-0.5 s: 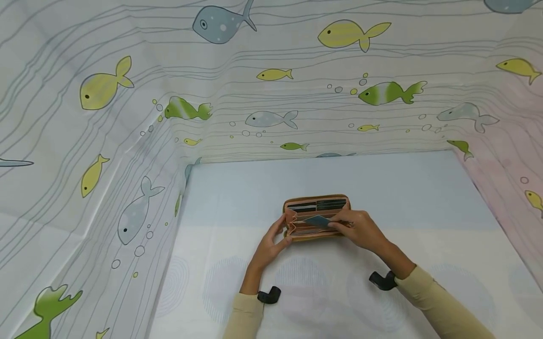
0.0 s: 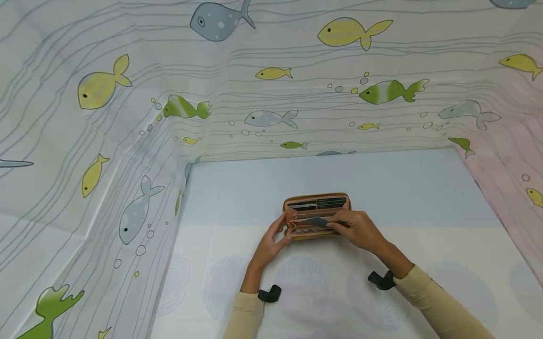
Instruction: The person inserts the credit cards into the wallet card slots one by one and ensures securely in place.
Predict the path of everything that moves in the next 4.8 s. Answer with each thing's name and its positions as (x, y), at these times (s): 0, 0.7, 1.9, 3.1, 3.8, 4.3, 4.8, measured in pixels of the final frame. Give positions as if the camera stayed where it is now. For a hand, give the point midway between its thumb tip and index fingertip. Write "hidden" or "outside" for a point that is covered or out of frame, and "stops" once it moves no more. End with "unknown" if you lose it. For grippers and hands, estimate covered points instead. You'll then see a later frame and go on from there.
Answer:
blue credit card: (319, 222) (330, 228) stops
right hand: (324, 228) (336, 231) (343, 235) (333, 233) stops

